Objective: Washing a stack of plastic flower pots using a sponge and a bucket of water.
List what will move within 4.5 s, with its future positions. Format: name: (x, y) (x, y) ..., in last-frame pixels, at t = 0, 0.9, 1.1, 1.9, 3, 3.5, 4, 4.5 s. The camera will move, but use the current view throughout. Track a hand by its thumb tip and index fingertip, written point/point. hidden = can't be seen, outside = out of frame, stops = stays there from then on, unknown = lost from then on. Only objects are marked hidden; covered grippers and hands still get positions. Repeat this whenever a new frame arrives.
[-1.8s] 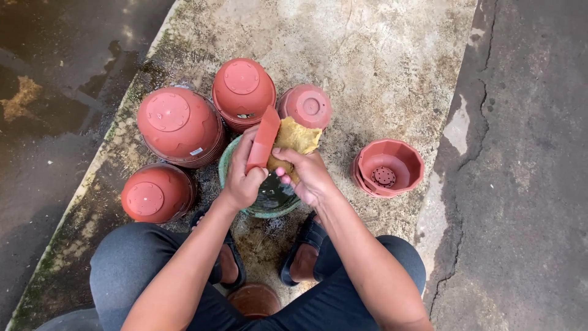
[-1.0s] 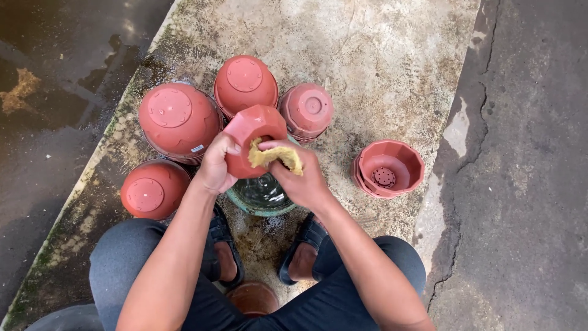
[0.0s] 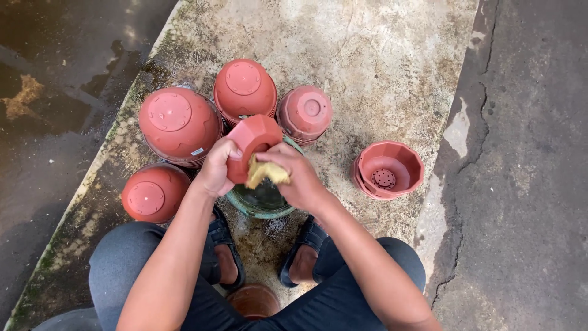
shallow red faceted plastic pot saucer: (253, 145) (251, 158) (252, 167) (262, 152) (258, 145) (263, 160) (277, 141) (266, 141)
yellow sponge cloth: (266, 171) (269, 179) (269, 190) (301, 144) (292, 148) (274, 183) (313, 139) (300, 147)
left hand: (235, 152)/(251, 135) (249, 150)/(251, 153) (254, 155)/(255, 155) (265, 169)/(273, 143) (264, 141)/(270, 143) (273, 144)/(276, 163) (281, 168)/(278, 133) (274, 149)/(276, 140)
right hand: (271, 175)/(255, 159) (271, 178)/(255, 170) (276, 188)/(259, 183) (288, 155)/(291, 147) (272, 159)/(276, 151) (286, 185)/(272, 179) (296, 148)/(301, 140) (284, 156)/(286, 150)

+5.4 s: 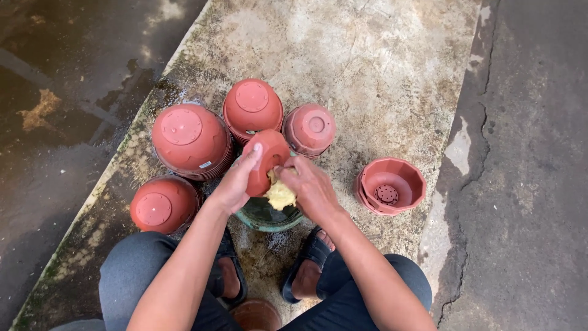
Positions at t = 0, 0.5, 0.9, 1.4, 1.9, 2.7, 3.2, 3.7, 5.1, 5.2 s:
shallow red faceted plastic pot saucer: (266, 162) (265, 161) (263, 163) (260, 171) (260, 171) (258, 171) (263, 164) (266, 154) (268, 163) (269, 164)
yellow sponge cloth: (280, 191) (302, 151) (273, 177) (281, 193) (283, 188) (273, 197) (294, 175) (305, 157) (278, 191) (276, 197)
left hand: (260, 143)/(272, 149) (245, 142)/(265, 135) (243, 144)/(252, 137) (257, 147)/(261, 145) (266, 146)/(266, 148) (267, 153)/(270, 167) (251, 155)/(266, 165) (264, 174)/(269, 156) (268, 154)/(272, 163) (272, 157)/(271, 167)
right hand: (288, 185)/(278, 177) (290, 158)/(291, 154) (276, 181)/(267, 168) (287, 185)/(275, 183) (283, 174)/(273, 173) (265, 194)/(259, 183) (279, 181)/(278, 168) (297, 161)/(294, 160) (286, 189)/(269, 183) (285, 190)/(275, 186)

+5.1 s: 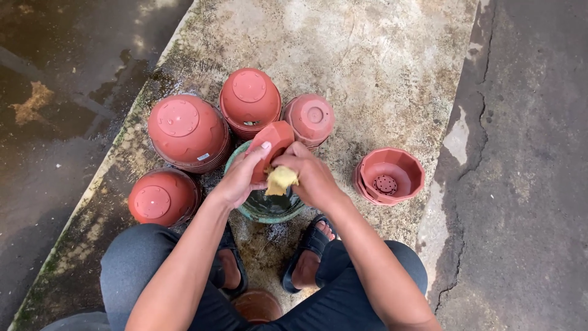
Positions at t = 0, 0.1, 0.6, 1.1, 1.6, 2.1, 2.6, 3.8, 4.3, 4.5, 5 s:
shallow red faceted plastic pot saucer: (270, 151) (271, 152) (265, 144) (262, 140) (267, 148) (263, 145) (264, 149) (268, 157) (261, 144) (261, 145) (257, 159)
yellow sponge cloth: (280, 179) (278, 185) (332, 130) (294, 150) (334, 134) (301, 143) (286, 145) (273, 173) (328, 125) (302, 137) (266, 192)
left hand: (270, 142)/(274, 152) (274, 145)/(273, 155) (263, 136)/(265, 141) (264, 152)/(268, 142) (231, 141)/(259, 131) (257, 142)/(273, 127) (255, 139)/(265, 131) (256, 150)/(269, 149) (223, 127)/(247, 119) (247, 135)/(261, 118) (263, 146)/(266, 144)
right hand: (288, 177)/(272, 171) (287, 179)/(278, 175) (316, 136)/(317, 130) (276, 157)/(277, 163) (318, 138)/(328, 120) (282, 147)/(291, 145) (274, 160)/(274, 149) (287, 176)/(278, 172) (310, 130)/(312, 122) (285, 146)/(290, 138) (270, 167)/(265, 169)

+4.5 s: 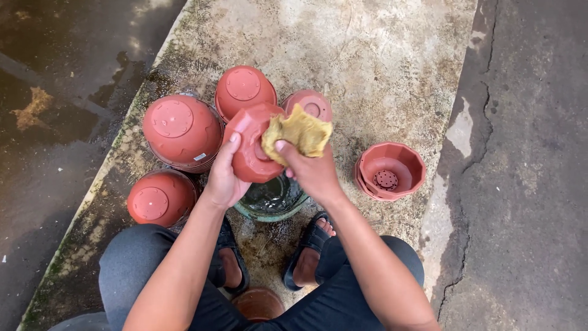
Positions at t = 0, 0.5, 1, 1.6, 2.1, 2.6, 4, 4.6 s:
shallow red faceted plastic pot saucer: (255, 143) (253, 158) (250, 143) (253, 143) (253, 140) (252, 146) (266, 174) (280, 163)
yellow sponge cloth: (297, 134) (263, 190) (305, 132) (267, 173) (301, 144) (273, 168) (278, 144) (302, 139)
left hand: (239, 134)/(255, 116) (259, 144)/(262, 142) (237, 131)/(252, 130) (252, 138)/(266, 134) (230, 133)/(251, 129) (230, 123)/(254, 130) (236, 131)/(282, 141) (292, 170)/(292, 152)
right hand: (280, 144)/(285, 135) (267, 166)/(262, 168) (289, 138)/(296, 132) (267, 169)/(259, 160) (283, 148)/(279, 134) (277, 174)/(259, 160) (275, 149)/(269, 131) (297, 136)/(289, 148)

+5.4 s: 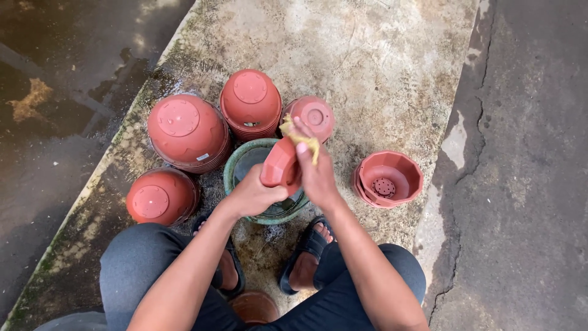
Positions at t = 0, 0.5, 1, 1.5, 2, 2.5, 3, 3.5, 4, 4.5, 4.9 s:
shallow red faceted plastic pot saucer: (281, 166) (273, 171) (276, 180) (279, 188) (285, 157) (275, 167) (272, 175) (278, 164) (270, 168) (275, 177) (278, 169)
yellow sponge cloth: (300, 138) (284, 147) (273, 155) (292, 151) (323, 140) (293, 142) (281, 151) (307, 142) (281, 152) (287, 151) (299, 142)
left hand: (284, 193)/(288, 187) (278, 192)/(279, 188) (274, 194)/(288, 183) (273, 198)/(285, 184) (295, 177)/(292, 165) (284, 183)/(283, 170) (280, 189)/(283, 179) (268, 163)/(283, 146) (285, 176)/(287, 172) (283, 195)/(289, 175) (281, 188)/(285, 169)
right hand: (300, 143)/(286, 123) (287, 160)/(276, 137) (280, 174)/(261, 157) (283, 160)/(274, 141) (313, 138)/(315, 129) (292, 146)/(276, 129) (274, 165)/(259, 151) (301, 140)/(296, 134) (278, 170)/(263, 156) (284, 162)/(279, 140) (297, 142)/(285, 129)

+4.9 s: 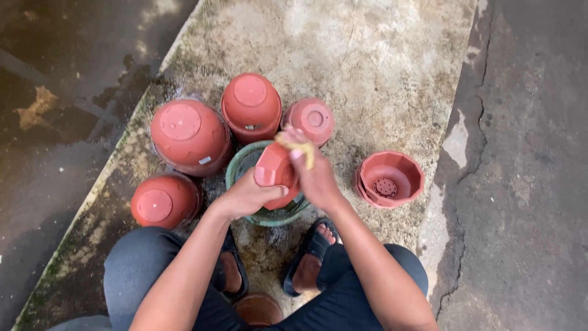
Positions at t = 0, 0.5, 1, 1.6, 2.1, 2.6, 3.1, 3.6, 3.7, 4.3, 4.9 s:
shallow red faceted plastic pot saucer: (277, 175) (268, 163) (268, 165) (253, 162) (288, 148) (263, 152) (269, 167) (259, 170) (264, 166) (256, 172) (261, 173)
yellow sponge cloth: (297, 148) (296, 160) (286, 172) (269, 175) (328, 155) (333, 142) (296, 154) (263, 159) (257, 164) (274, 188) (281, 167)
left hand: (281, 193)/(284, 175) (245, 135)/(269, 137) (255, 142)/(269, 138) (236, 137)/(267, 139) (241, 136)/(239, 135) (220, 131)/(253, 131) (253, 143)/(273, 147) (240, 145)/(271, 148) (233, 146)/(265, 147) (240, 141)/(263, 152) (262, 150)/(266, 138)
right hand: (294, 148)/(283, 135) (285, 170)/(288, 152) (293, 169)/(283, 160) (263, 208)/(262, 158) (310, 161)/(312, 150) (331, 146)/(341, 138) (290, 154)/(302, 144) (255, 174)/(252, 161) (254, 177)/(247, 163) (283, 196)/(270, 193) (276, 169)/(281, 156)

